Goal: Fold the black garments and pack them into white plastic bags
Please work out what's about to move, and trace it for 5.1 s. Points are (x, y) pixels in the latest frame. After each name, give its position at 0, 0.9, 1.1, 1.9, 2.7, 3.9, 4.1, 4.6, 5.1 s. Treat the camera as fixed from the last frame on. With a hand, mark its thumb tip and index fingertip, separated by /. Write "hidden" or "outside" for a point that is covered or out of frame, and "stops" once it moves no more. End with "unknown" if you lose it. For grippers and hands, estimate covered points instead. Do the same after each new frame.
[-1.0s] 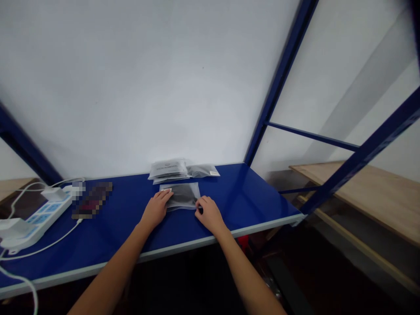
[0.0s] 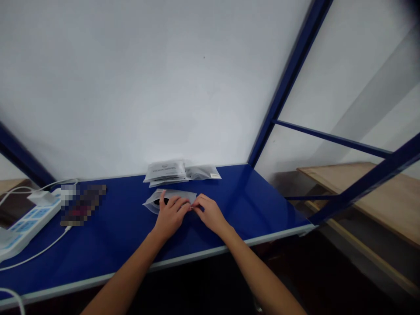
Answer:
frosted white plastic bag: (170, 200) (200, 205) (202, 202) (200, 204) (204, 172) (201, 170) stops
frosted white plastic bag: (165, 169) (165, 169) (165, 169) (165, 169) (165, 169) (168, 208) (172, 208) (175, 209) (176, 208)
left hand: (186, 208)/(191, 208) (175, 189)/(177, 188) (193, 196)/(196, 189) (191, 195)/(193, 191) (147, 183)/(142, 175) (148, 184)/(155, 184) (176, 203)/(181, 195) (174, 201)/(181, 198) (159, 193)/(161, 194)
right hand: (194, 206)/(191, 210) (217, 185)/(219, 188) (204, 196)/(204, 185) (197, 220)/(195, 196) (195, 176)/(195, 168) (180, 226)/(173, 213) (180, 213)/(181, 196) stops

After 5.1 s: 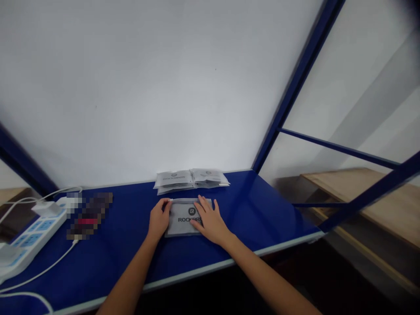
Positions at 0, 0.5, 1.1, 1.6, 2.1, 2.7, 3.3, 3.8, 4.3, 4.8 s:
frosted white plastic bag: (188, 217) (197, 216) (188, 207) (194, 227) (190, 223) (184, 224) (142, 220) (134, 213) stops
black garment: hidden hidden hidden (191, 224) (187, 222) (214, 210) (207, 211) (170, 228) (194, 226) (195, 222)
left hand: (170, 201)/(172, 203) (176, 198)/(182, 197) (167, 223)/(173, 221) (192, 211)/(195, 204) (175, 210)/(177, 204) (177, 218)/(174, 207) (158, 217)/(154, 208) (151, 212)/(156, 213) (182, 207)/(180, 203) (168, 213)/(170, 199)
right hand: (191, 220)/(193, 202) (188, 198)/(182, 199) (213, 194)/(208, 197) (218, 221)/(216, 220) (196, 217)/(194, 209) (223, 206)/(223, 205) (211, 203)/(215, 199) (174, 219)/(177, 203) (199, 209)/(198, 203) (210, 205)/(209, 202)

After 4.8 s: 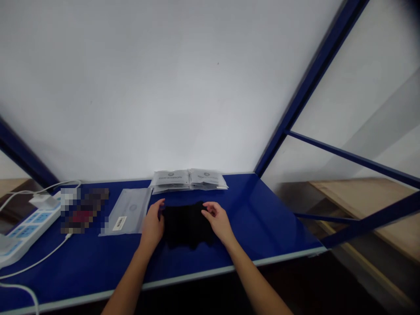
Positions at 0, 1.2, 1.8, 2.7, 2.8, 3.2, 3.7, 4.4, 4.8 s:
frosted white plastic bag: (207, 177) (207, 177) (207, 177) (207, 177) (207, 177) (207, 177) (207, 177) (207, 179) (197, 215)
black garment: (188, 226) (201, 228) (207, 226) (197, 236) (196, 236) (194, 232) (192, 228) (186, 249) (186, 249)
left hand: (160, 215)/(164, 200) (168, 239)/(170, 241) (187, 206)/(188, 197) (188, 213)/(185, 201) (187, 214)/(184, 201) (184, 208)/(180, 196) (183, 205)/(183, 198) (190, 229)/(187, 212) (161, 211)/(160, 198)
right hand: (204, 210)/(204, 206) (234, 230)/(233, 228) (219, 193)/(219, 187) (186, 214)/(186, 200) (187, 212)/(187, 199) (198, 205)/(197, 194) (210, 199)/(205, 195) (206, 182)/(200, 178) (193, 231)/(184, 225)

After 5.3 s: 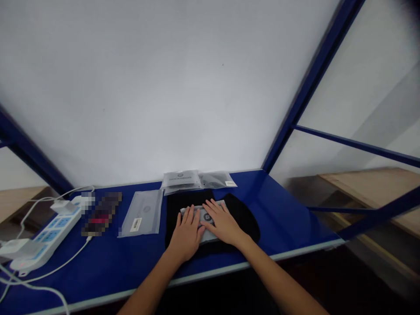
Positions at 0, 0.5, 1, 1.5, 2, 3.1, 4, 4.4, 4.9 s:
frosted white plastic bag: (205, 221) (206, 223) (209, 217) (206, 215) (197, 193) (195, 215) (142, 214) (142, 213) (138, 211)
black garment: hidden hidden hidden hidden hidden (199, 215) (200, 207) (199, 209) (188, 210)
left hand: (203, 225)/(201, 211) (187, 212)/(184, 203) (183, 202)/(184, 203) (187, 194)/(192, 194) (175, 201)/(179, 201) (184, 195)/(184, 203) (158, 205)/(157, 195) (163, 208)/(160, 195) (167, 202)/(170, 200)
right hand: (202, 221)/(202, 205) (201, 222)/(202, 205) (185, 205)/(183, 205) (197, 195)/(198, 197) (221, 185)/(219, 187) (199, 212)/(203, 208) (203, 204)/(206, 201) (202, 205)/(206, 200) (195, 209)/(196, 201)

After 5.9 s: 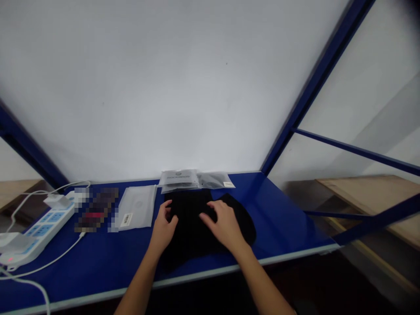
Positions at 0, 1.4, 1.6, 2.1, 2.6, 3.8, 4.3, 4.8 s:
frosted white plastic bag: (215, 180) (215, 180) (215, 180) (215, 180) (215, 181) (206, 223) stops
black garment: (190, 215) (204, 196) (203, 179) (204, 226) (213, 235) stops
left hand: (175, 215)/(172, 201) (164, 177)/(167, 174) (160, 162)/(162, 158) (168, 253)/(169, 257) (208, 222)/(203, 206) (202, 219)/(203, 204) (193, 209)/(187, 201) (184, 202)/(185, 205)
right hand: (204, 214)/(206, 206) (239, 178)/(239, 178) (254, 166)/(251, 163) (267, 236)/(250, 237) (216, 192)/(209, 184) (201, 221)/(199, 205) (204, 228)/(203, 206) (201, 210)/(199, 201)

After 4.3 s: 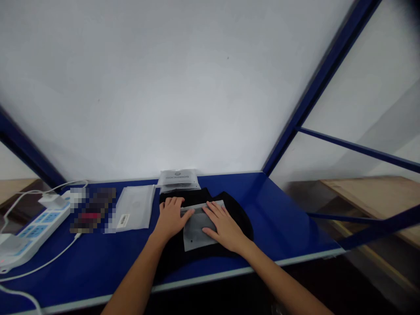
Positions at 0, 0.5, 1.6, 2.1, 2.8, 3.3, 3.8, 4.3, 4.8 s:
frosted white plastic bag: (204, 225) (205, 223) (203, 223) (198, 218) (165, 219) (127, 203) (132, 210) stops
black garment: (204, 225) (205, 223) (200, 223) (198, 220) (176, 218) (171, 198) (184, 208) (185, 207) (183, 211)
left hand: (192, 210)/(186, 201) (182, 203)/(183, 206) (191, 208)/(193, 208) (187, 201)/(186, 194) (160, 191)/(165, 197) (106, 188)/(110, 188) (151, 202)/(151, 194) (153, 202)/(149, 192) (183, 212)/(185, 205)
right hand: (203, 230)/(202, 207) (200, 212)/(198, 202) (231, 215)/(229, 216) (209, 209)/(210, 206) (173, 211)/(174, 200) (173, 189)/(179, 186) (187, 205)/(192, 196) stops

